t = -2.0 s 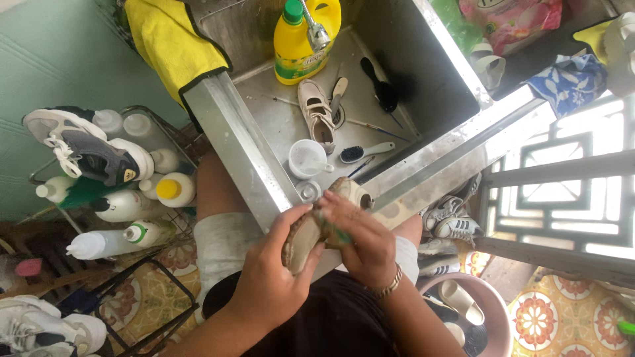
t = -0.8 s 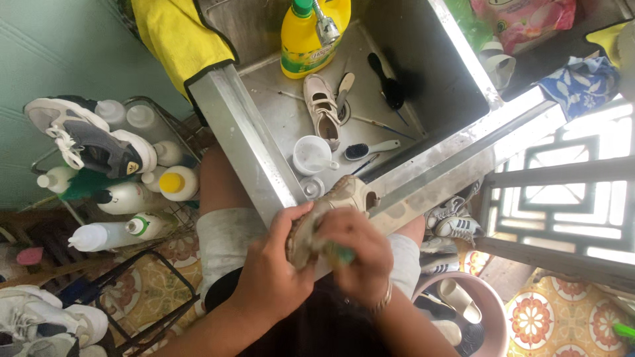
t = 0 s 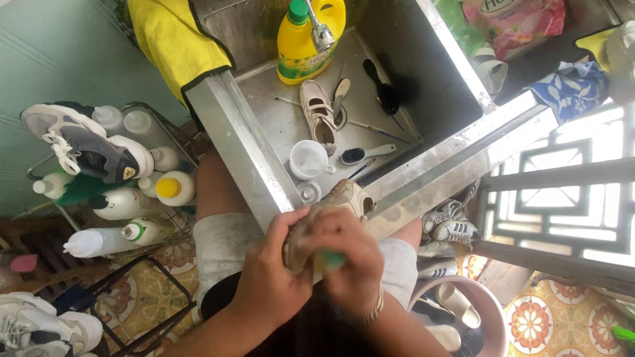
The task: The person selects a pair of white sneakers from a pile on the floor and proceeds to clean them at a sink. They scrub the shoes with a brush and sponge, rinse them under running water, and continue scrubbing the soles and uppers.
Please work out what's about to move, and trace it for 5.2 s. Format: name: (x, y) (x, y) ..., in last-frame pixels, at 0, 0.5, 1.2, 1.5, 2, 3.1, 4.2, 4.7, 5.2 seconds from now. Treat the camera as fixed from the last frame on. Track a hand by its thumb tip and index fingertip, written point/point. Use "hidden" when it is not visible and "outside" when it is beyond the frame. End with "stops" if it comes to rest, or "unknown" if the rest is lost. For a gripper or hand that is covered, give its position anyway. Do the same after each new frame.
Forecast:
beige strap shoe with brown sole: (322, 213) (316, 229) (312, 223) (281, 228) (275, 231) (301, 228) (312, 224) stops
green and yellow sponge: (328, 261) (337, 230) (370, 187) (339, 141) hidden (327, 225) (342, 203) (335, 230) (329, 224)
left hand: (321, 250)/(305, 210) (319, 251)/(307, 212) (296, 241)/(286, 210) (260, 255)/(251, 223) (254, 269)/(244, 237) (281, 270)/(290, 236) (280, 279)/(299, 242) (282, 278)/(301, 242) (286, 268)/(293, 235)
right hand: (319, 237)/(312, 231) (319, 237)/(314, 225) (361, 177)/(357, 172) (337, 158)/(344, 132) (310, 155)/(311, 152) (333, 226)/(326, 211) (339, 214)/(332, 210) (334, 217)/(330, 214) (329, 227)/(327, 223)

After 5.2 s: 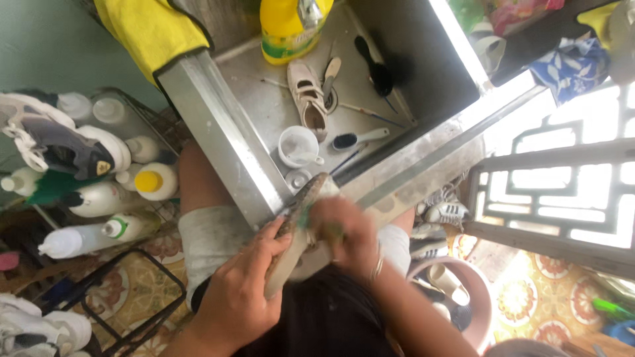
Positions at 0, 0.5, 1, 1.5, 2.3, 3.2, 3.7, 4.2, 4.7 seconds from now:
beige strap shoe with brown sole: (300, 226) (300, 225) (307, 213) (305, 215) (311, 215) (298, 213) (299, 214) (272, 226) (295, 237)
green and yellow sponge: (319, 224) (322, 221) (295, 270) (301, 256) (302, 248) (301, 254) (295, 261) (374, 196) (368, 190)
left hand: (276, 272)/(282, 239) (280, 270)/(280, 234) (287, 268)/(275, 231) (294, 271)/(277, 229) (303, 268)/(281, 221) (287, 265)/(262, 219) (285, 265)/(258, 221) (240, 242)/(234, 221) (244, 228)/(253, 212)
right hand: (320, 226)/(317, 223) (314, 229)/(310, 226) (309, 249)/(301, 247) (306, 253)/(297, 252) (308, 248)/(300, 248) (298, 244)/(292, 238) (293, 246)/(287, 239) (366, 190)/(366, 183) (383, 199)/(374, 179)

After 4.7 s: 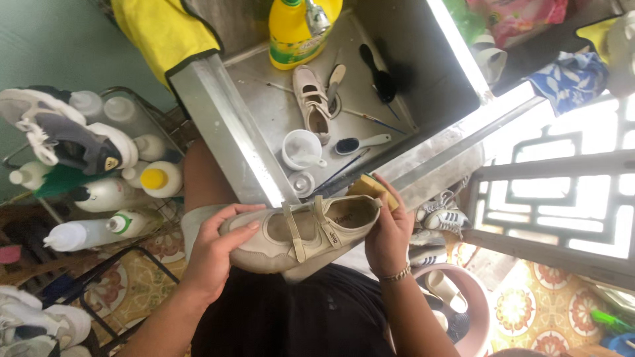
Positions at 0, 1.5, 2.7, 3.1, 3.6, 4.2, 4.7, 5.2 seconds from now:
beige strap shoe with brown sole: (300, 233) (343, 204) (322, 226) (318, 226) (321, 229) (322, 232) (321, 223) (309, 196)
green and yellow sponge: (373, 190) (402, 185) (371, 208) (348, 235) (374, 222) (345, 241) (388, 199) (389, 147)
left hand: (251, 222)/(260, 207) (350, 228)/(349, 207) (357, 185)/(353, 195) (357, 188)/(351, 204) (355, 188)/(346, 202) (356, 186)/(346, 201) (350, 183)/(348, 201) (316, 140)/(333, 149)
right hand: (387, 200)/(379, 180) (400, 190)/(401, 179) (359, 216)/(360, 202) (344, 229)/(345, 217) (353, 220)/(357, 207) (356, 228)/(352, 222) (363, 205)/(364, 194) (376, 158)/(389, 139)

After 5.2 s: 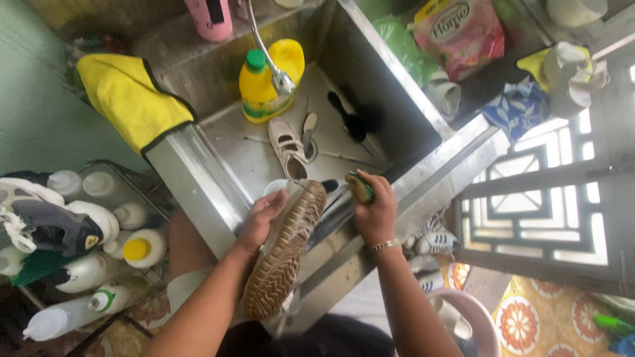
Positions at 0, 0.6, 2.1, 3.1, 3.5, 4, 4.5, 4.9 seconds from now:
beige strap shoe with brown sole: (286, 248) (334, 146) (321, 137) (339, 91) (337, 97) (327, 111) (292, 181) (303, 236)
green and yellow sponge: (359, 186) hidden (338, 131) stops
white scrubbing brush: (293, 196) (293, 196) (293, 196) (293, 196) (293, 196) (293, 196) (297, 185) (300, 176)
flexible chrome faucet spout: (282, 82) (291, 63) (287, 74) (287, 74) (287, 74) (286, 68) (291, 78) (291, 78)
left hand: (286, 192)/(304, 196) (307, 66)/(291, 44) (299, 112)/(301, 104) (272, 17)/(264, 7) (261, 7)/outside (301, 20)/(292, 29) (309, 178)/(296, 141) (324, 234)/(318, 206)
right hand: (348, 200)/(357, 180) (323, 122)/(325, 119) (309, 133)/(313, 118) (336, 96)/(334, 74) (334, 101)/(330, 77) (322, 121)/(314, 96) (278, 150)/(253, 150) (270, 177)/(245, 167)

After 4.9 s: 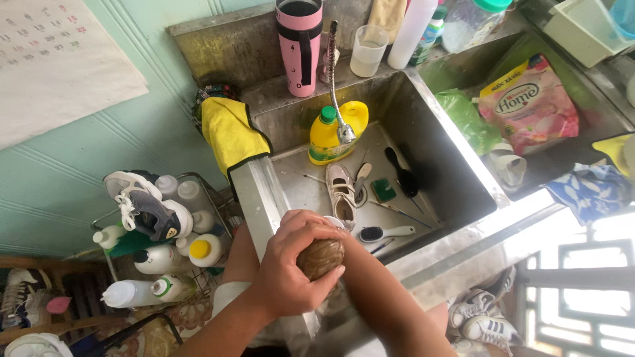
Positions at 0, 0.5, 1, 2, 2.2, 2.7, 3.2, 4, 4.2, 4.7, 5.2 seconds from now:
beige strap shoe with brown sole: (320, 260) (316, 277) (323, 296) (327, 297) (322, 304) (325, 301) (327, 293) (295, 275) (276, 292) (254, 312) (255, 317)
white scrubbing brush: (336, 222) (341, 212) (331, 236) (340, 264) (340, 257) (344, 252) (348, 260) (307, 282) (322, 275) (328, 277) (303, 306)
left hand: (339, 265)/(339, 236) (315, 222)/(326, 226) (309, 213)/(330, 220) (311, 237)/(335, 241) (305, 239)/(328, 243) (302, 240)/(324, 243) (337, 252)/(328, 250) (284, 243)/(274, 241) (272, 266)/(252, 260) (232, 306)/(204, 297) (225, 319)/(204, 313)
right hand: (307, 212)/(289, 200) (349, 243)/(341, 215) (344, 272)/(353, 237) (349, 298)/(359, 260) (348, 300)/(359, 264) (343, 299)/(354, 262) (345, 301)/(351, 269) (329, 310)/(328, 277) (329, 314)/(328, 278) (322, 316)/(321, 290) (319, 324)/(314, 316)

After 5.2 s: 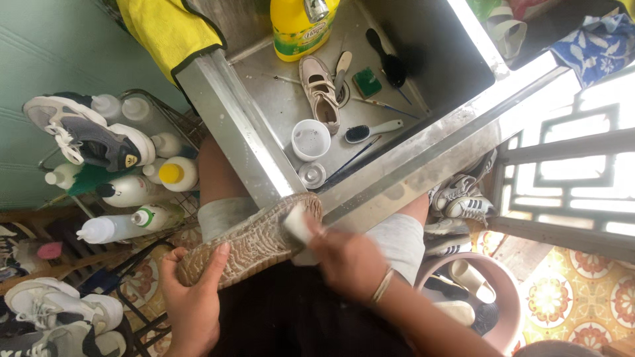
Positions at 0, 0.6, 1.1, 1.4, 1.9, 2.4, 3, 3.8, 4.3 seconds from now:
beige strap shoe with brown sole: (252, 241) (255, 243) (263, 246) (274, 245) (294, 223) (294, 216) (288, 218) (279, 239) (274, 232)
white scrubbing brush: (300, 223) (301, 233) (305, 240) (314, 237) (340, 215) (293, 256) (291, 249) (336, 177) (287, 225)
left hand: (220, 249)/(196, 247) (220, 254)/(198, 253) (229, 257)/(213, 256) (253, 279)/(242, 252) (257, 238)/(275, 228) (263, 239)/(278, 235) (280, 266)/(274, 241) (269, 285)/(258, 245) (259, 279)/(249, 237)
right hand: (320, 236)/(314, 230) (327, 250)/(317, 215) (331, 256)/(322, 223) (335, 256)/(327, 228) (335, 256)/(331, 223) (325, 264)/(315, 233) (328, 254)/(321, 235) (336, 220)/(331, 204) (322, 230)/(313, 204)

